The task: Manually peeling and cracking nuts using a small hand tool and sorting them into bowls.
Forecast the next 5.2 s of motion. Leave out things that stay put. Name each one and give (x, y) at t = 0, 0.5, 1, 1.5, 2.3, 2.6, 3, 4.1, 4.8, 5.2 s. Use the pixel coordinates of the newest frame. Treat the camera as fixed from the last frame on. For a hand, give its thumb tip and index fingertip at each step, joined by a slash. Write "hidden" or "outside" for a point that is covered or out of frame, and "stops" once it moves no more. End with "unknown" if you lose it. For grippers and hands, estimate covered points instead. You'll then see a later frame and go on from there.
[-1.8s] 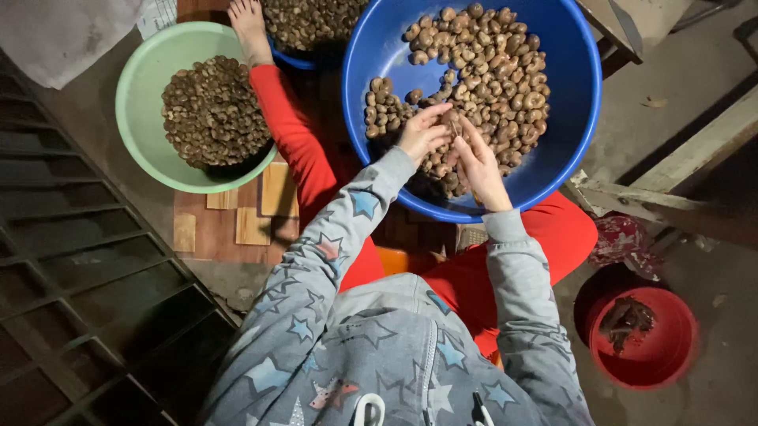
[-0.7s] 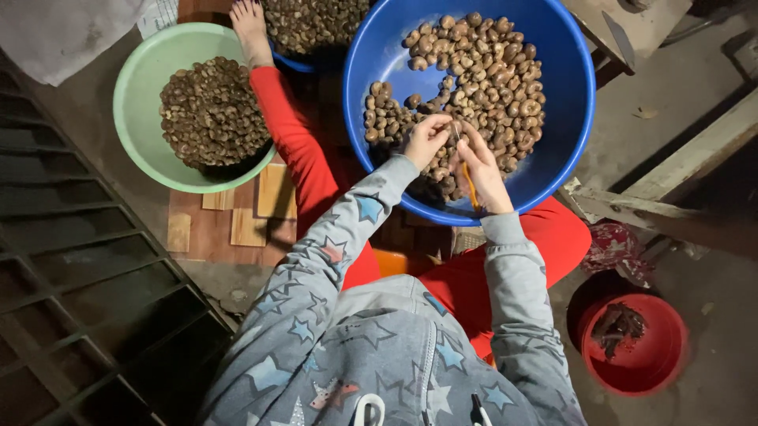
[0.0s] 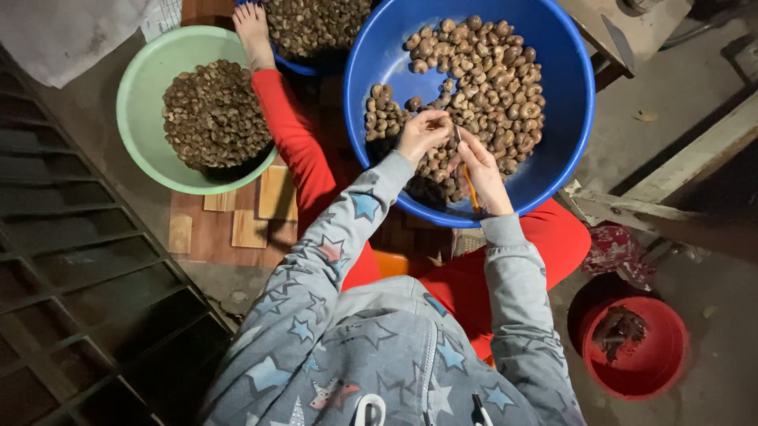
small knife with orange handle: (464, 167) (469, 166) (461, 168) (466, 166) (463, 166) (469, 163) (474, 160) (584, 221) (473, 174) (466, 173)
left hand: (449, 127)/(446, 113) (441, 132)/(442, 101) (441, 135)/(444, 103) (448, 134)/(450, 107) (444, 121)/(450, 122) (441, 118)/(448, 120) (458, 132)/(454, 141) (439, 119)/(470, 102) (443, 138)/(450, 121) (448, 134)/(455, 118)
right hand: (464, 143)/(458, 126) (474, 139)/(467, 125) (458, 146)/(458, 125) (469, 138)/(460, 126) (466, 142)/(461, 121) (474, 138)/(463, 122) (461, 147)/(464, 147) (648, 199)/(615, 163) (471, 151)/(472, 128) (468, 148)/(468, 129)

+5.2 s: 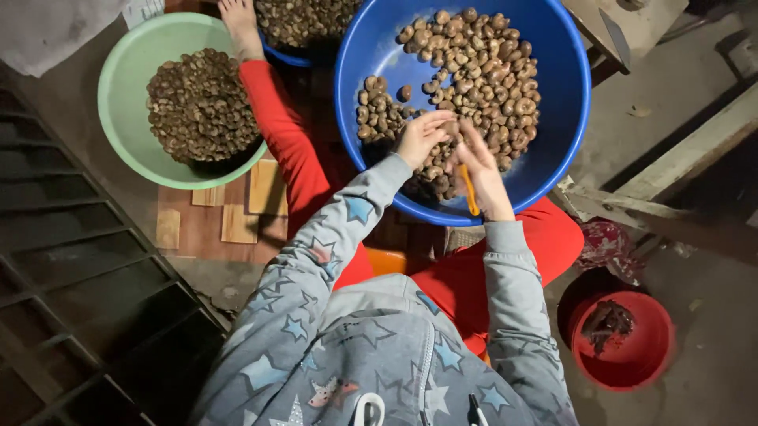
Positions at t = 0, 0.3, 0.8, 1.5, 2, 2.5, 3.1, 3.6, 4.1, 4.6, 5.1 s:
brown nut: (450, 127) (448, 126) (450, 126) (451, 126) (455, 126) (450, 125) (451, 128) (451, 128) (453, 129) (454, 131) (464, 145)
left hand: (445, 129)/(451, 112) (445, 128)/(448, 115) (442, 138)/(458, 113) (449, 131)/(454, 103) (451, 123)/(456, 115) (446, 129)/(444, 86) (448, 131)/(445, 93) (449, 134)/(457, 114) (446, 133)/(456, 114) (448, 134)/(455, 116) (457, 154)/(469, 130)
right hand: (465, 143)/(465, 124) (462, 144)/(460, 123) (457, 143)/(461, 121) (476, 134)/(468, 120) (475, 138)/(468, 123) (464, 141)/(461, 120) (467, 142)/(461, 124) (467, 142)/(460, 125) (467, 143)/(465, 122) (468, 140)/(460, 123) (456, 154)/(458, 140)

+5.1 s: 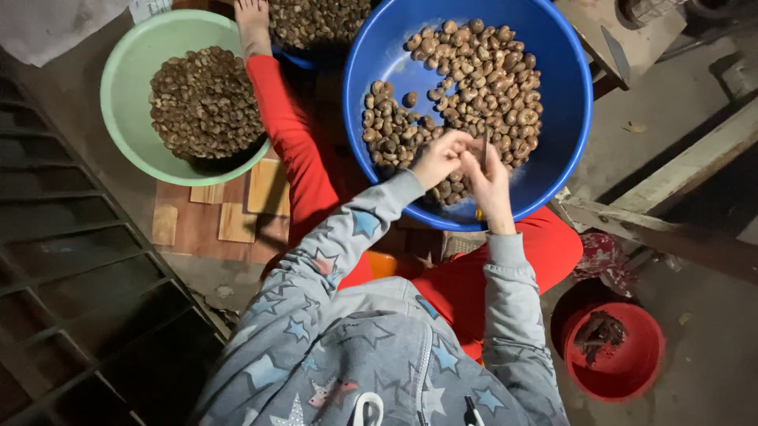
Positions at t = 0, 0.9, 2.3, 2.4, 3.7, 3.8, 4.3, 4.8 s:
small knife with orange handle: (483, 168) (594, 283) (476, 161) (470, 165) (465, 164) (477, 162) (474, 163) (467, 164)
brown nut: hidden (460, 107) (452, 123) stops
left hand: (463, 159)/(477, 135) (459, 106)/(467, 96) (453, 123)/(448, 114) (455, 123)/(454, 112) (446, 121)/(452, 117) (445, 120)/(450, 116) (445, 115)/(450, 117) (447, 122)/(454, 115)
right hand: (464, 158)/(466, 144) (619, 261)/(614, 236) (481, 140)/(473, 120) (473, 141)/(467, 120) (464, 146)/(462, 121) (482, 136)/(470, 122) (475, 138)/(466, 119) (472, 139)/(465, 121)

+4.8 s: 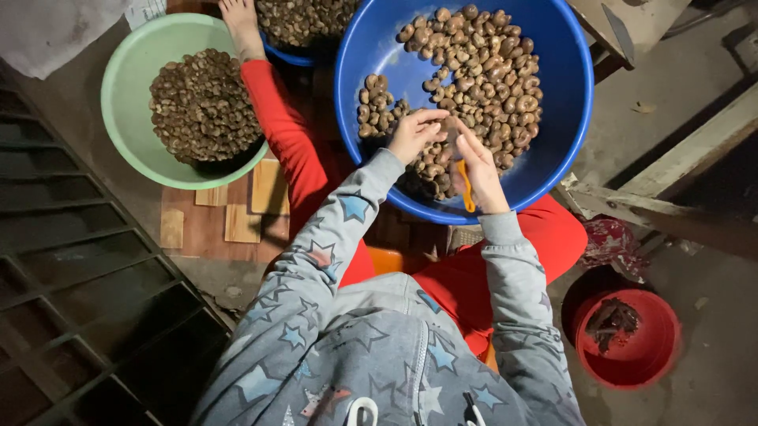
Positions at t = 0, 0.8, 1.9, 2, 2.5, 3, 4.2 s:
small knife with orange handle: (459, 163) (468, 160) (479, 156) (481, 150) (462, 147) (451, 152) (459, 154)
brown nut: (445, 124) (448, 126) (431, 114) (431, 117) (447, 131) (443, 128) (441, 133)
left hand: (439, 121)/(446, 113) (442, 128)/(444, 116) (425, 110)/(434, 103) (429, 110)/(438, 107) (442, 126)/(448, 128) (443, 128)/(444, 118) (445, 138)/(445, 118)
right hand: (464, 138)/(457, 119) (480, 134)/(461, 129) (471, 140)/(477, 125) (494, 131)/(486, 117) (469, 135)/(460, 119) (460, 140)/(455, 128) (460, 137)/(456, 117)

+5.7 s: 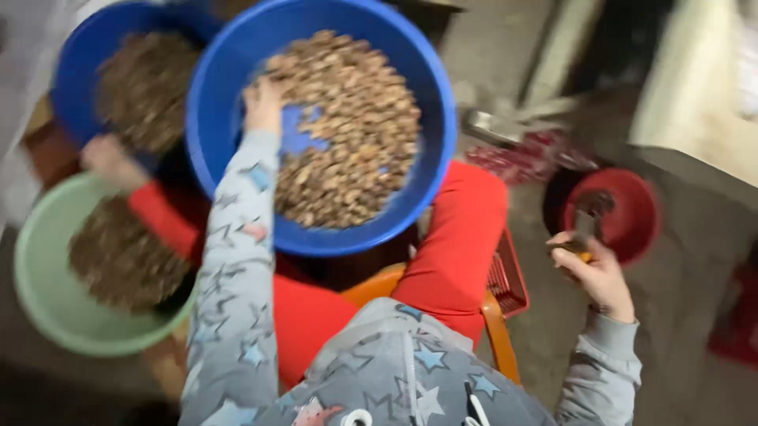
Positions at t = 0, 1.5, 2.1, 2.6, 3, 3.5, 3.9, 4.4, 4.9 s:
small knife with orange handle: (584, 246) (365, 158) (369, 148) (363, 158) (367, 154) (358, 162) (367, 150) (364, 155) (367, 143)
left hand: (286, 94)/(289, 90) (347, 146)/(344, 132) (348, 150)/(333, 124) (345, 148)/(335, 131) (344, 147)/(341, 135) (334, 144)/(331, 134) (347, 147)/(339, 130) (353, 151)/(336, 126) (341, 142)/(340, 130)
right hand: (556, 256)/(553, 243) (363, 143)/(353, 131) (369, 136)/(357, 135) (364, 147)/(353, 139) (367, 142)/(355, 137) (354, 155)/(342, 135) (367, 138)/(357, 136) (362, 141)/(353, 137) (368, 133)/(354, 126)

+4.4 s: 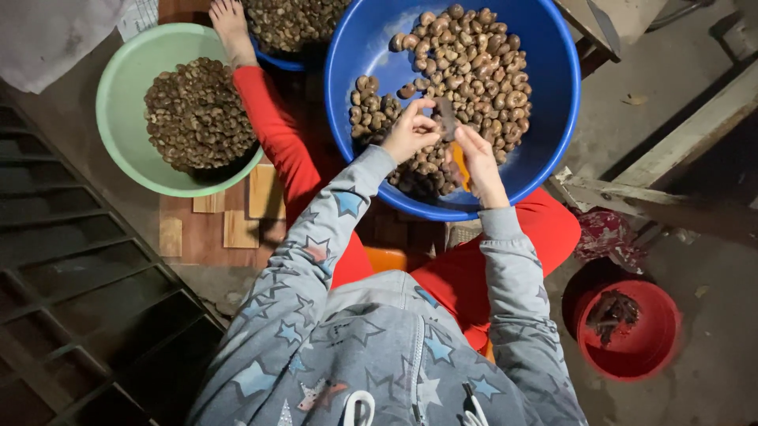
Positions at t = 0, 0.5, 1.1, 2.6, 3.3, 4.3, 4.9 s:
small knife with orange handle: (455, 143) (464, 134) (471, 134) (457, 141) (485, 132) (458, 144) (460, 140)
left hand: (438, 135)/(434, 104) (435, 121)/(438, 109) (435, 125)/(433, 114) (427, 118)/(428, 102) (434, 159)/(430, 149) (443, 126)/(447, 111) (442, 126)/(446, 109)
right hand: (461, 130)/(452, 121) (471, 124)/(459, 111) (471, 123)/(462, 117) (461, 124)/(452, 121) (496, 122)/(480, 116) (460, 131)/(455, 113) (466, 130)/(459, 113)

